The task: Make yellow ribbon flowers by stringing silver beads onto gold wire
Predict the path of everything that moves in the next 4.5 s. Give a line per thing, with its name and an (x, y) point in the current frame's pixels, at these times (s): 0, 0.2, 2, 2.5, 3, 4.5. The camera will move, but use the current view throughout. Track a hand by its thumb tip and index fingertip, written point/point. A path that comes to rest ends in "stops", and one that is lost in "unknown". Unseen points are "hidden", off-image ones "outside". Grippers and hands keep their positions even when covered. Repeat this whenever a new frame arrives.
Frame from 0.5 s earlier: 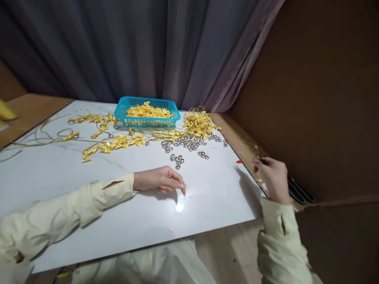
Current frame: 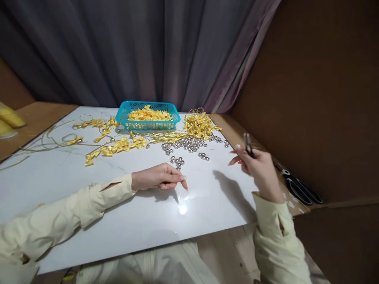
black thread snips: (248, 145) (222, 167) (212, 171) stops
left hand: (186, 178)/(186, 191) (187, 180)/(184, 193) (104, 66)/(98, 95) (40, 188)/(44, 209) (109, 215)/(115, 225) (238, 97)/(239, 101)
right hand: (231, 151)/(226, 159) (208, 164)/(204, 174) (204, 124)/(209, 129) unknown

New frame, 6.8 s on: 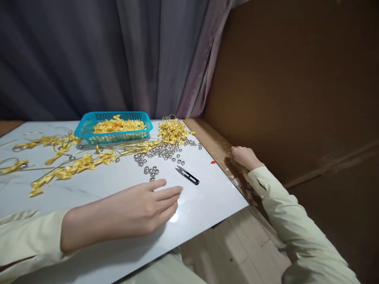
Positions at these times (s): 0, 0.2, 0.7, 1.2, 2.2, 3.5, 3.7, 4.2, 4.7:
left hand: (169, 210)/(174, 210) (168, 205)/(173, 205) (192, 187)/(188, 192) (182, 194)/(173, 201) (170, 200)/(166, 211) (92, 214)/(97, 207) (59, 196)/(69, 190) outside unknown
right hand: (234, 154)/(234, 155) (241, 144)/(243, 148) (194, 177)/(197, 188) (180, 182)/(183, 194) (176, 192)/(180, 201) unknown

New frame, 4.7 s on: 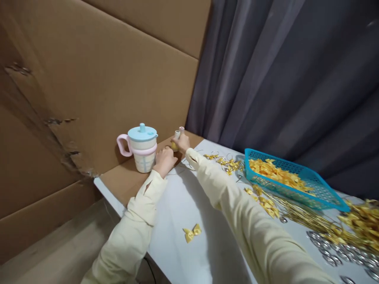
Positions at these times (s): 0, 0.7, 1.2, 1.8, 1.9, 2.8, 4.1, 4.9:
yellow thread spool: (175, 142) (256, 198) (352, 227) (271, 182) (269, 178) (289, 194) (332, 182) (340, 183)
right hand: (173, 137)/(176, 137) (292, 202)/(304, 217) outside outside outside (334, 214)/(311, 207) (327, 182)/(328, 182) (372, 183)/(356, 208)

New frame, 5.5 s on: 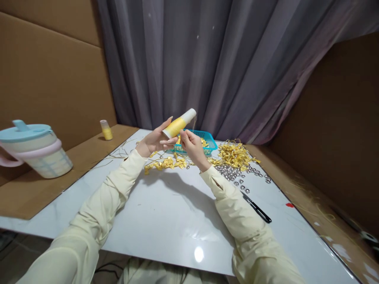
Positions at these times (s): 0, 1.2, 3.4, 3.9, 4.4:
yellow thread spool: (179, 125) (183, 148) hidden (134, 135) (153, 154)
left hand: (170, 115)/(175, 136) (179, 140)/(185, 148) unknown

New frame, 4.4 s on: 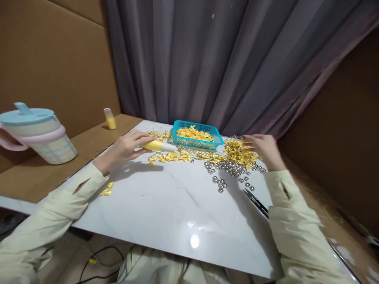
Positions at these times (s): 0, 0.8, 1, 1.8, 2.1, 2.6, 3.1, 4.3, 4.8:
yellow thread spool: (159, 146) (152, 161) (154, 159) (148, 151) (153, 156) (152, 139) (157, 157) (137, 131) (130, 135)
left hand: (150, 150)/(156, 139) (144, 156)/(155, 152) (147, 156)/(157, 148) (146, 151)/(149, 140) (147, 154)/(155, 146) (151, 146)/(150, 142) (154, 162)/(158, 153) (130, 133)/(134, 133) (128, 134)/(128, 133)
right hand: (234, 139)/(234, 141) (257, 118)/(247, 121) (226, 127)/(223, 129) (186, 160)/(185, 170) (195, 146)/(194, 156) (216, 142)/(216, 153) (245, 126)/(241, 132) unknown

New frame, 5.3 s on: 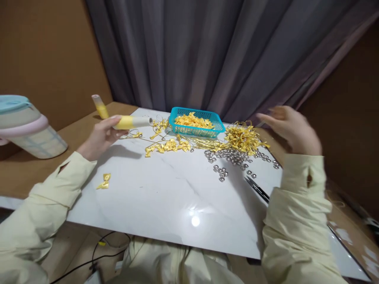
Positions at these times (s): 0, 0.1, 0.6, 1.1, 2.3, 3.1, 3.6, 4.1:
black thread snips: (258, 190) (258, 190) (258, 190) (258, 190) (258, 190) (258, 190) (260, 180) hidden
yellow thread spool: (131, 122) (138, 124) (147, 130) (152, 162) (140, 129) (151, 131) stops
left hand: (121, 118)/(124, 120) (127, 120)/(132, 123) (139, 133)/(146, 130) (139, 159)/(157, 158) (141, 136)/(141, 121) (146, 136)/(149, 135) (151, 141)/(149, 133) (151, 138)/(148, 138)
right hand: (256, 117)/(263, 112) (204, 129)/(207, 116) (175, 140)/(179, 148) (194, 137)/(197, 135) (289, 194)/(284, 179) (258, 184)/(257, 182) (253, 183)/(263, 187) unknown

